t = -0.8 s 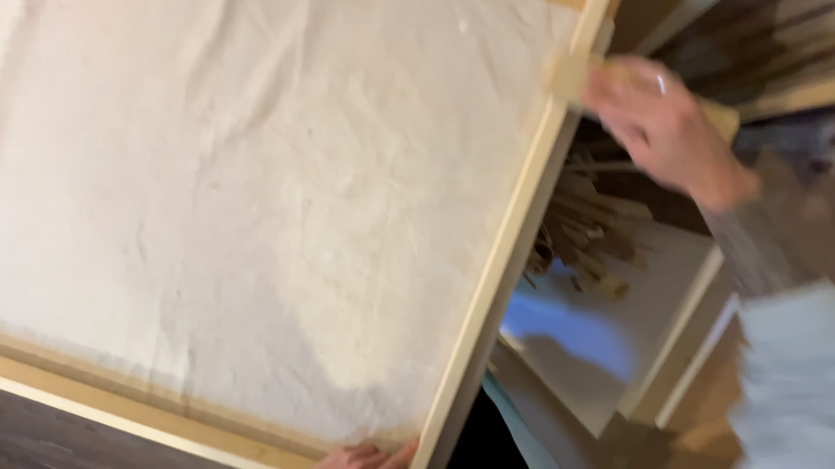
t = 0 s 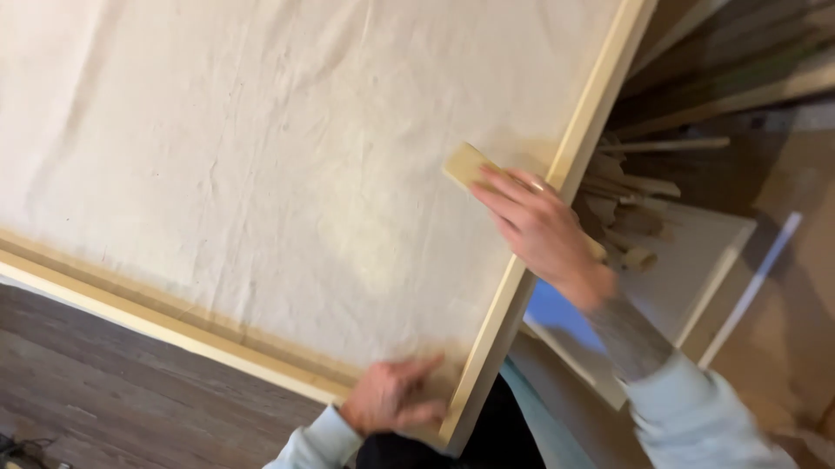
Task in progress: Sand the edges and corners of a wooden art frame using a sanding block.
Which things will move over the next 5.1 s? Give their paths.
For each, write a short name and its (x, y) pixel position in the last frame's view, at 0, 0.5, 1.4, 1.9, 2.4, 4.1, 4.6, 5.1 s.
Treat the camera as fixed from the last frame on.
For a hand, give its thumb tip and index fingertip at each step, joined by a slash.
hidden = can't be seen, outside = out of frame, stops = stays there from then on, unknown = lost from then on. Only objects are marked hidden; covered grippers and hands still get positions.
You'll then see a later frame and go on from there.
wooden sanding block: (522, 203) (464, 240) (475, 221) outside outside hidden hidden hidden
large wooden art frame: (502, 306) (502, 306) (502, 306) (316, 179) (304, 187) outside outside outside
left hand: (434, 401)/(438, 348) (273, 175)/(290, 172) (156, 330)/(139, 331) (181, 315)/(159, 322) (175, 318)/(164, 310) outside outside outside
right hand: (493, 216)/(472, 193) (199, 443)/(229, 425) (448, 248)/(471, 162) outside outside unknown

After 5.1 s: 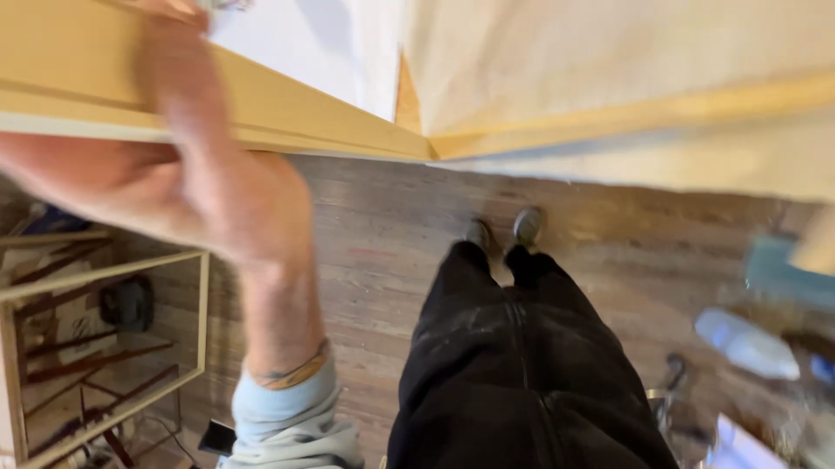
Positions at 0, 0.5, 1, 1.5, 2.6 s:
wooden sanding block: hidden (464, 168) (456, 174) (440, 168) (476, 185)
large wooden art frame: (424, 147) (332, 133) (373, 134) (383, 142) (394, 159)
left hand: (150, 87)/(11, 92) outside outside outside (179, 86)/(193, 28)

